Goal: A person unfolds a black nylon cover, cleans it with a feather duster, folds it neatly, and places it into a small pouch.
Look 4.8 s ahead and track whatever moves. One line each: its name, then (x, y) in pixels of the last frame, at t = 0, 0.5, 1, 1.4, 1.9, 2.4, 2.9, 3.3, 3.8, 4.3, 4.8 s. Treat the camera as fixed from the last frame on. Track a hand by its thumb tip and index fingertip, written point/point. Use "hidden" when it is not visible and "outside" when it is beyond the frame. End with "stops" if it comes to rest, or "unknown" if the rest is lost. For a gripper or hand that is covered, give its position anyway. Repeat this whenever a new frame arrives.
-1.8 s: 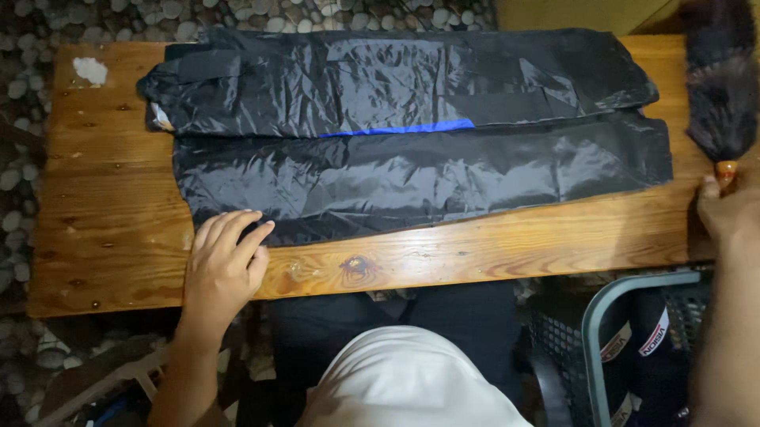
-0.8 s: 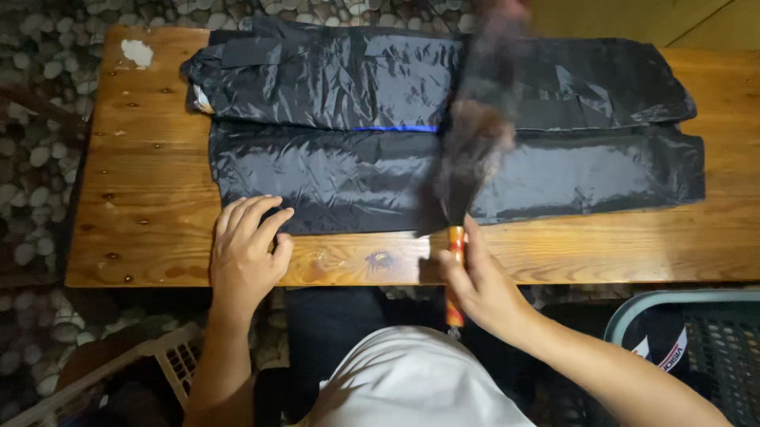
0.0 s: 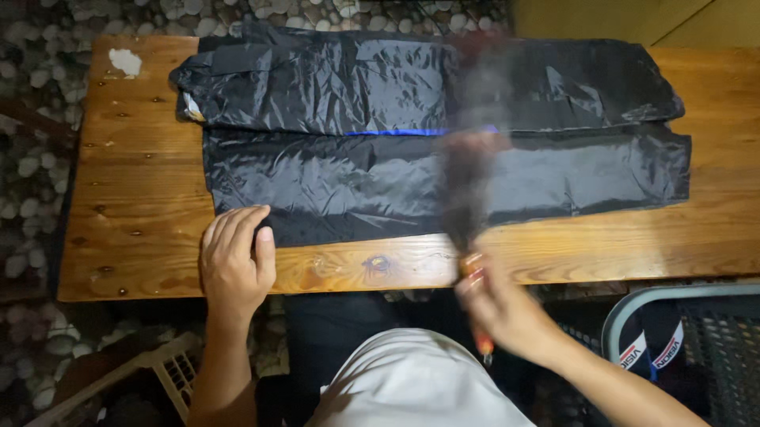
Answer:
feather duster with orange handle: (471, 160) (328, 201) (521, 181) (595, 176) (594, 160) (361, 206) (285, 241) (697, 194) (500, 144) (568, 113) (643, 113)
left hand: (265, 229)/(268, 213) (262, 175)/(250, 155) (341, 108)/(343, 75) (365, 90)/(370, 66) (369, 181)/(365, 178) (372, 246)/(353, 195) (352, 236)/(350, 201) (373, 248)/(353, 199) (368, 260)/(349, 208) (346, 156)/(340, 156) (402, 75)/(402, 39)
right hand: (475, 288)/(476, 245) (427, 301)/(414, 253) (529, 309)/(532, 276) (565, 293)/(572, 266) (559, 283)/(565, 256) (462, 314)/(454, 259) (417, 314)/(401, 268) (606, 263)/(602, 266) (495, 287)/(498, 247) (557, 254)/(573, 218) (594, 221)/(604, 202)

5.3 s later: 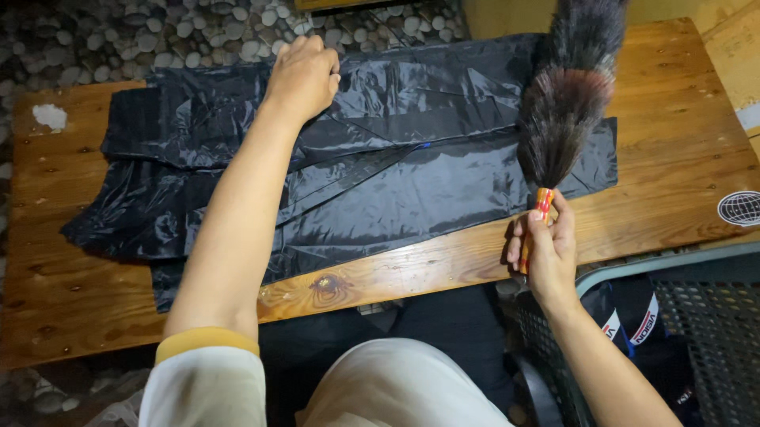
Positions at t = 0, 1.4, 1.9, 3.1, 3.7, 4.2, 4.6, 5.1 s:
feather duster with orange handle: (568, 101) (319, 238) (357, 192) (251, 205) (669, 118) (649, 104) stops
left hand: (338, 77)/(334, 63) (343, 277)/(340, 261) (341, 264)/(338, 255) (341, 292)/(343, 256) (348, 238)/(342, 218) (345, 93)/(338, 65) (350, 79)/(342, 56) (350, 63)/(346, 48)
right hand: (535, 212)/(546, 193) (430, 327)/(418, 274) (442, 297)/(438, 255) (335, 309)/(327, 263) (608, 195)/(624, 180) (603, 185)/(606, 178) stops

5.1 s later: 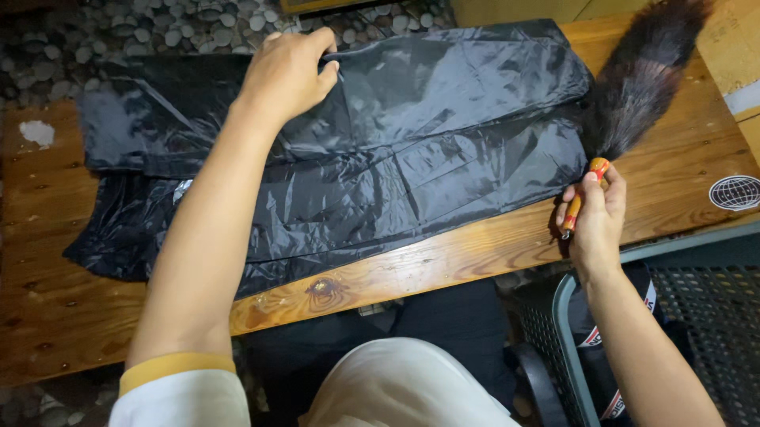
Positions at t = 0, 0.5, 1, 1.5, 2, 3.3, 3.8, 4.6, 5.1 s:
feather duster with orange handle: (638, 93) (652, 94) (688, 108) (439, 144) (253, 236) (332, 187) (347, 179) (675, 119) (480, 141)
black nylon cover: (341, 154) (348, 155) (356, 165) (351, 172) (351, 172) (351, 172) (351, 172) (351, 171) (337, 171)
left hand: (335, 65)/(329, 50) (347, 166)/(350, 166) (371, 257)/(357, 205) (376, 267)/(356, 219) (378, 288)/(349, 218) (372, 272)/(349, 222) (360, 267)/(349, 239) (313, 133)/(309, 119) (318, 129)/(300, 94)
right hand: (593, 175)/(596, 167) (600, 177)/(603, 170) (618, 183)/(629, 172) (441, 271)/(446, 237) (377, 315)/(362, 267) (433, 296)/(425, 250) (439, 291)/(432, 249) (633, 240)/(645, 213) (487, 274)/(497, 233)

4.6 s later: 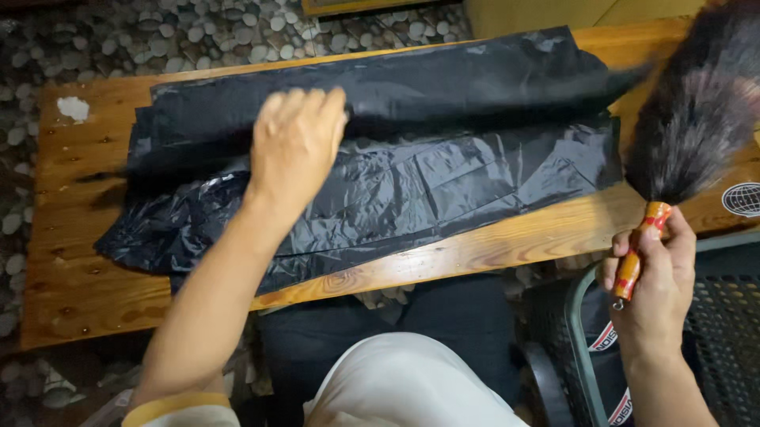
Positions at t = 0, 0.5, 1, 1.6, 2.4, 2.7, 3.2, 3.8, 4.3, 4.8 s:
feather duster with orange handle: (695, 113) (500, 131) (562, 124) (601, 114) (504, 136) (675, 138) (645, 125) (516, 130) (538, 117) (503, 116)
left hand: (341, 113)/(338, 99) (341, 115)/(325, 82) (291, 96)/(274, 72) (337, 90)/(315, 59) (340, 81)/(327, 47) (398, 236)/(396, 176) (361, 143)/(361, 149) (311, 151)/(298, 118) (234, 162)/(212, 126) (279, 239)/(260, 179)
right hand: (648, 231)/(661, 206) (502, 261)/(512, 222) (516, 237)/(527, 210) (585, 229)/(592, 205) (524, 259)/(530, 229) (619, 237)/(631, 221) (607, 236)/(621, 213) (501, 264)/(517, 224) (490, 237)/(505, 205) (501, 231)/(510, 204)

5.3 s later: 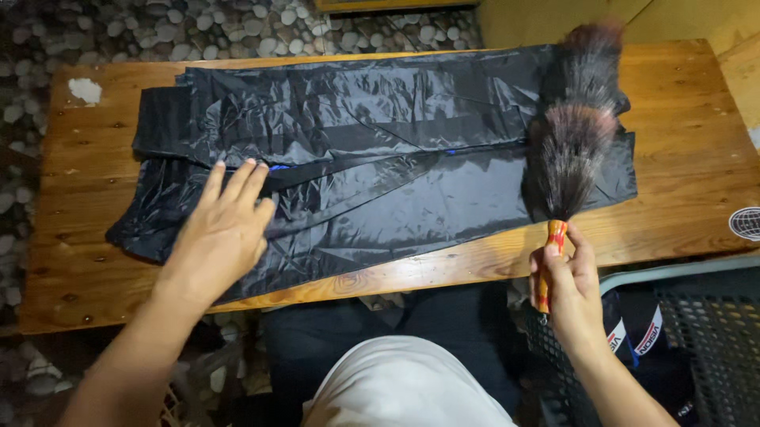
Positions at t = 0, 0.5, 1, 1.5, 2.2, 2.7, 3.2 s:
feather duster with orange handle: (578, 130) (480, 134) (516, 135) (538, 125) (699, 116) (459, 140) (274, 169)
black nylon cover: (382, 160) (387, 160) (389, 160) (389, 160) (390, 109) (376, 106) (376, 106)
left hand: (258, 234)/(265, 206) (217, 142)/(195, 123) (213, 149)/(195, 123) (331, 262)/(306, 222) (291, 83)/(275, 58) (263, 110)/(232, 83) (176, 108)/(166, 90)
right hand: (553, 247)/(561, 225) (480, 282)/(493, 235) (482, 256)/(498, 219) (534, 238)/(539, 214) (627, 236)/(661, 208) (504, 259)/(510, 222) (366, 276)/(360, 234)

